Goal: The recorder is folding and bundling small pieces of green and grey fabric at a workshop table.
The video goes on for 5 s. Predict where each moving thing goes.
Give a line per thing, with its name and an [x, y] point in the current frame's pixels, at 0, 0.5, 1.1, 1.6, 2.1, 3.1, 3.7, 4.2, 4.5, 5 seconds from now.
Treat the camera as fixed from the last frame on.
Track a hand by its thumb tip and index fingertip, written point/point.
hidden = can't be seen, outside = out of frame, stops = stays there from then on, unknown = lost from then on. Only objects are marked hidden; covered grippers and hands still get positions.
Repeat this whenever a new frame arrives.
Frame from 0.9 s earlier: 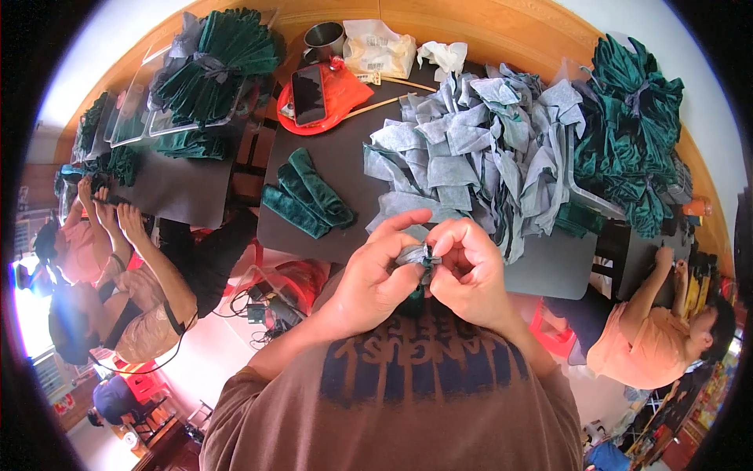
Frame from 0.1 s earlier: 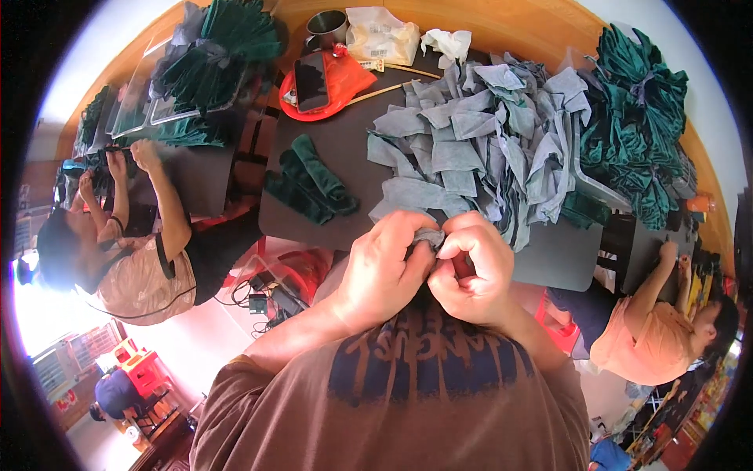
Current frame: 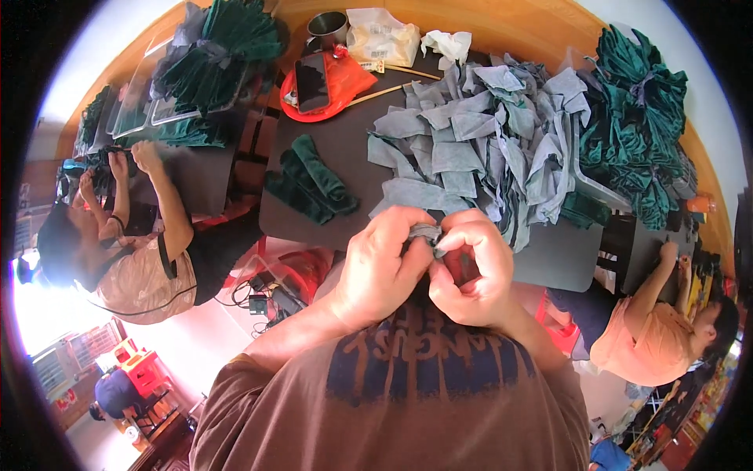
left hand: [419, 243]/[425, 222] [413, 259]/[427, 237] [418, 263]/[427, 237] [420, 276]/[420, 253] [424, 280]/[429, 261] [462, 250]/[471, 239] [426, 232]/[446, 228] [425, 217]/[440, 206] [414, 203]/[423, 190] [364, 203]/[374, 193]
right hand: [442, 263]/[448, 247] [440, 270]/[440, 246] [446, 263]/[451, 258] [446, 270]/[453, 255] [447, 285]/[459, 271] [469, 270]/[479, 271] [463, 255]/[475, 251] [452, 249]/[459, 201] [459, 246]/[463, 196] [522, 250]/[507, 209]

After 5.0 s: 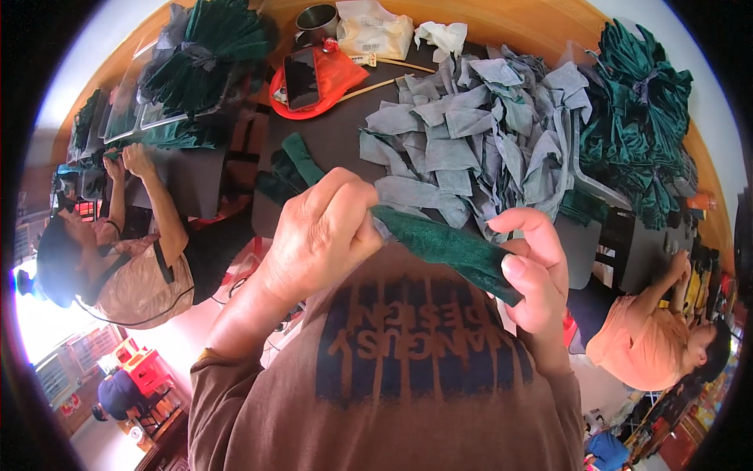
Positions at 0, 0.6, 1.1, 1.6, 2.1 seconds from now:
left hand: [354, 209]/[364, 201] [368, 210]/[381, 189] [320, 269]/[324, 266] [362, 273]/[362, 271] [352, 277]/[358, 275]
right hand: [518, 263]/[504, 218] [471, 264]/[470, 239] [339, 219]/[332, 177] [446, 258]/[443, 245] [483, 277]/[478, 271]

